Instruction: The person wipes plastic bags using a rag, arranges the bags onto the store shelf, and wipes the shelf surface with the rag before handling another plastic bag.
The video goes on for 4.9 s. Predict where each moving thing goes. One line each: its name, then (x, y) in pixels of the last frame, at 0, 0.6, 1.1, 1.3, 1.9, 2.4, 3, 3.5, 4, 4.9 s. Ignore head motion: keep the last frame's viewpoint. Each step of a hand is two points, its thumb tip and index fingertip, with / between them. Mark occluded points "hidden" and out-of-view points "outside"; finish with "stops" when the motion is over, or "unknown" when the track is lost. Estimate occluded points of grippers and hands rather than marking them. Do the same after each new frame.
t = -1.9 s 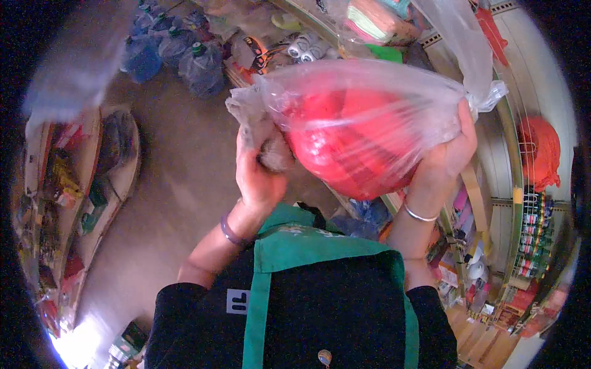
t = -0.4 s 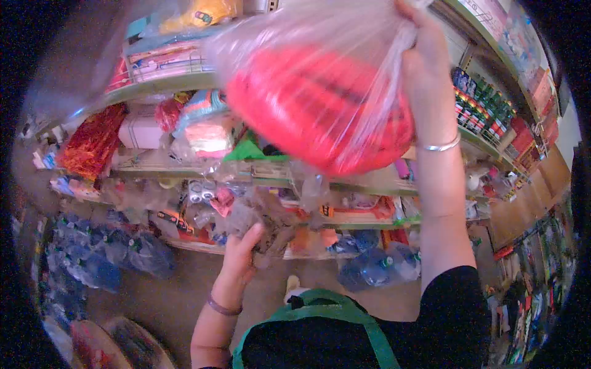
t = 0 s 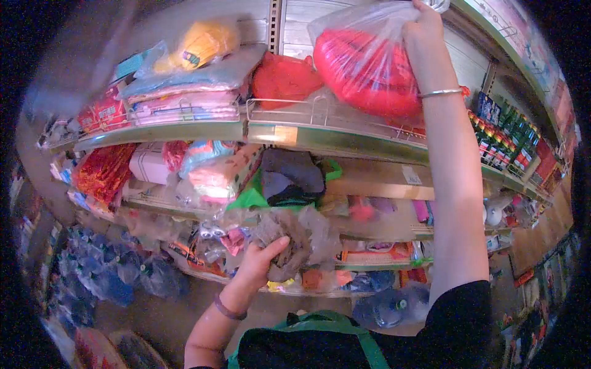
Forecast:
clear plastic bag with red contents: (368, 66) (362, 64) (359, 84) (360, 95) stops
grey rag: (284, 240) (303, 216) (272, 217) (268, 218) (254, 230) (254, 231) (259, 233) (244, 238) (227, 244) (208, 56)
knotted red plastic bag: (284, 80) (284, 80) (284, 80) (284, 80) (285, 81) (288, 58) (289, 82) (288, 84) (305, 34) (417, 294)
crumpled empty clear plastic bag: hidden hidden hidden hidden hidden hidden hidden hidden (306, 80) (395, 341)
left hand: (286, 239)/(285, 225) (298, 213)/(296, 204) (274, 212)/(274, 206) (269, 215)/(268, 206) (255, 225)/(257, 217) (255, 227)/(260, 221) (261, 229)/(265, 225) (244, 232)/(247, 231) (223, 239)/(230, 237) (206, 41)/(207, 31)
right hand: outside (390, 3)/(388, 3) (349, 35)/(362, 28) (328, 37)/(333, 17) (296, 75)/(299, 69) (305, 43)/(306, 37) (300, 77)/(305, 74) (298, 79)/(300, 76) (325, 32)/(323, 33) (439, 291)/(443, 281)

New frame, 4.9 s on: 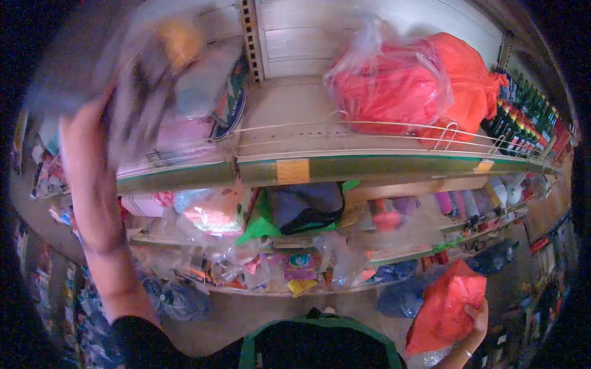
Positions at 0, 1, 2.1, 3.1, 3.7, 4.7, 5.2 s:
grey rag: (140, 97) (282, 77) (293, 77) (365, 296) (322, 367) (274, 319) (271, 312)
knotted red plastic bag: (448, 309) (460, 289) (461, 282) (453, 298) (429, 363) (298, 181) (295, 177)
crumpled empty clear plastic bag: (427, 358) hidden hidden (391, 342) outside (299, 210) (307, 202)
left hand: (127, 77)/(130, 55) (283, 88)/(285, 86) (289, 93)/(290, 92) (339, 299)/(362, 276) (325, 364)/(331, 360) (275, 307)/(279, 301) (274, 303)/(278, 296)
right hand: (470, 307)/(473, 293) (483, 296)/(484, 287) (482, 286)/(482, 279) (460, 316)/(469, 305) outside (331, 172)/(337, 164) (314, 178)/(319, 166)

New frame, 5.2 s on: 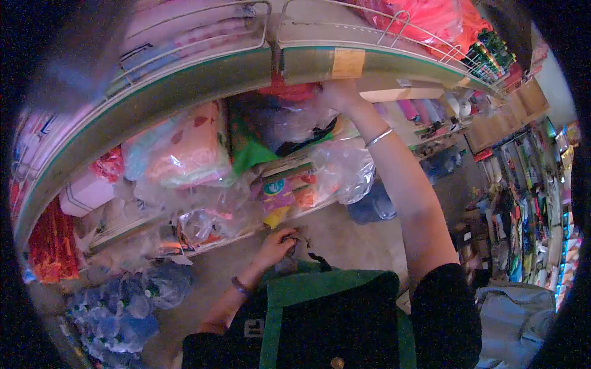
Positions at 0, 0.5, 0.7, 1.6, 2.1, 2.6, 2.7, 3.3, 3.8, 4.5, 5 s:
grey rag: (293, 254) (333, 234) (368, 241) (421, 278) (472, 298) (455, 302) (455, 304) (445, 297) (486, 296) (478, 301) (486, 311)
knotted red plastic bag: (291, 91) (387, 131) (408, 212) (449, 251) (448, 259) (451, 269) (444, 272) (442, 282) (440, 307) (436, 298) (447, 288)
crumpled empty clear plastic bag: (297, 120) (299, 93) stops
left hand: (294, 242)/(292, 233) (328, 210)/(340, 197) (377, 208)/(389, 205) (439, 257)/(443, 247) (443, 255)/(446, 245) (449, 269)/(451, 258) (447, 267)/(450, 255) (449, 271)/(457, 262) (461, 285)/(471, 267) (454, 280)/(463, 269) (451, 290)/(461, 275)
right hand: (315, 90)/(317, 78) (424, 134)/(419, 128) (436, 217)/(431, 211) (457, 271)/(453, 256) (480, 304)/(482, 294) (448, 299)/(455, 289) (464, 304)/(467, 294) (438, 301)/(447, 291) (478, 301)/(494, 292) (465, 307)/(485, 297) (470, 315)/(488, 310)

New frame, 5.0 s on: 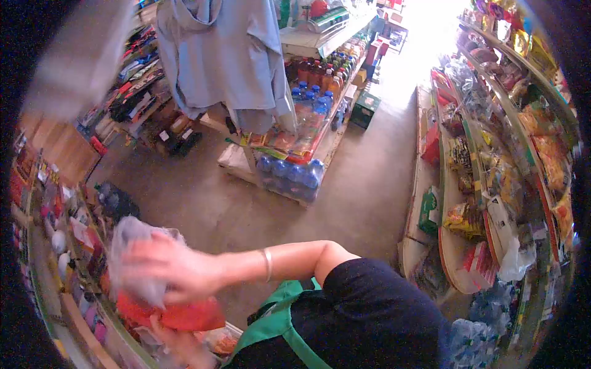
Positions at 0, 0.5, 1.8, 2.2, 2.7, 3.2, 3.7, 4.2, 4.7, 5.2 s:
grey rag: (143, 258) (188, 298) (216, 319) (156, 268) (171, 303) (178, 310) (143, 272) (148, 336) (157, 248) (150, 283)
knotted red plastic bag: (175, 312) (145, 283) (128, 314) (128, 293) (135, 317) (147, 316) (168, 327) (153, 282) (157, 322) (166, 333)
left hand: (172, 308)/(152, 299) (148, 308)/(143, 292) (121, 332)/(117, 309) (134, 324)/(131, 307) (140, 336)/(134, 323) (149, 333)/(144, 323) (163, 338)/(150, 328) (149, 331)/(143, 319) (152, 340)/(149, 333) (154, 346)/(141, 341)
right hand: (167, 288)/(139, 271) (210, 317)/(194, 321) (212, 309)/(201, 315) (144, 285)/(130, 262) (167, 297)/(141, 286) (190, 300)/(172, 304) (160, 280)/(152, 278) (165, 337)/(142, 339) (153, 249)/(147, 241) (159, 296)/(158, 293)

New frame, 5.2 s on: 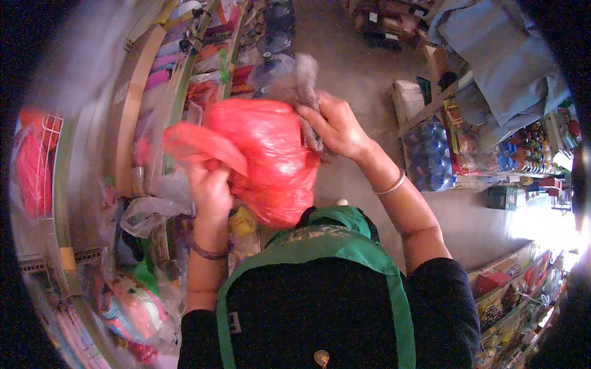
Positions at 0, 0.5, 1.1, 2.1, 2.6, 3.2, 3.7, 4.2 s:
grey rag: (307, 101) (250, 104) (335, 87) (270, 155) (218, 92) (228, 152) (239, 170) (325, 139)
knotted red plastic bag: (261, 159) (241, 153) (228, 104) (219, 121) (273, 183) (231, 96) (206, 128) (259, 140)
left hand: (228, 155)/(218, 136) (204, 130)/(222, 110) (195, 123)/(208, 105) (197, 128)/(210, 113) (222, 136)/(226, 116) (206, 136)/(217, 112) (184, 143)/(202, 120) (208, 154)/(212, 126)
right hand: (300, 122)/(300, 117) (288, 138)/(277, 111) (318, 129)/(306, 88) (296, 168)/(279, 149) (237, 134)/(218, 105) (241, 177)/(222, 149) (246, 202)/(241, 159) (300, 153)/(296, 124)

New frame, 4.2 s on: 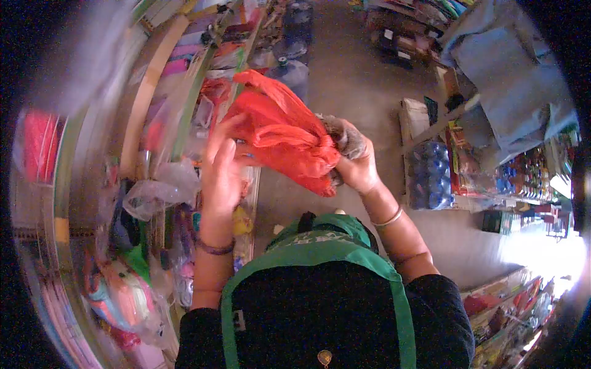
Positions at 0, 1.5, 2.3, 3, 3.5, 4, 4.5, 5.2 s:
grey rag: (344, 140) (345, 122) (358, 131) (402, 147) (343, 120) (309, 168) (400, 100) (315, 154)
knotted red plastic bag: (282, 134) (296, 131) (325, 162) (303, 117) (275, 109) (271, 97) (272, 128) (226, 187)
left hand: (233, 139)/(237, 114) (286, 117)/(287, 96) (290, 125)/(296, 115) (239, 132)/(259, 115) (240, 126)/(266, 109) (238, 135)/(245, 109) (226, 146)/(216, 130) (228, 138)/(232, 119)
right hand: (319, 151)/(318, 123) (343, 149)/(342, 127) (341, 167)/(351, 137) (403, 139)/(400, 132) (337, 130)/(336, 118) (348, 123)/(304, 116) (429, 84)/(407, 57) (327, 148)/(320, 127)

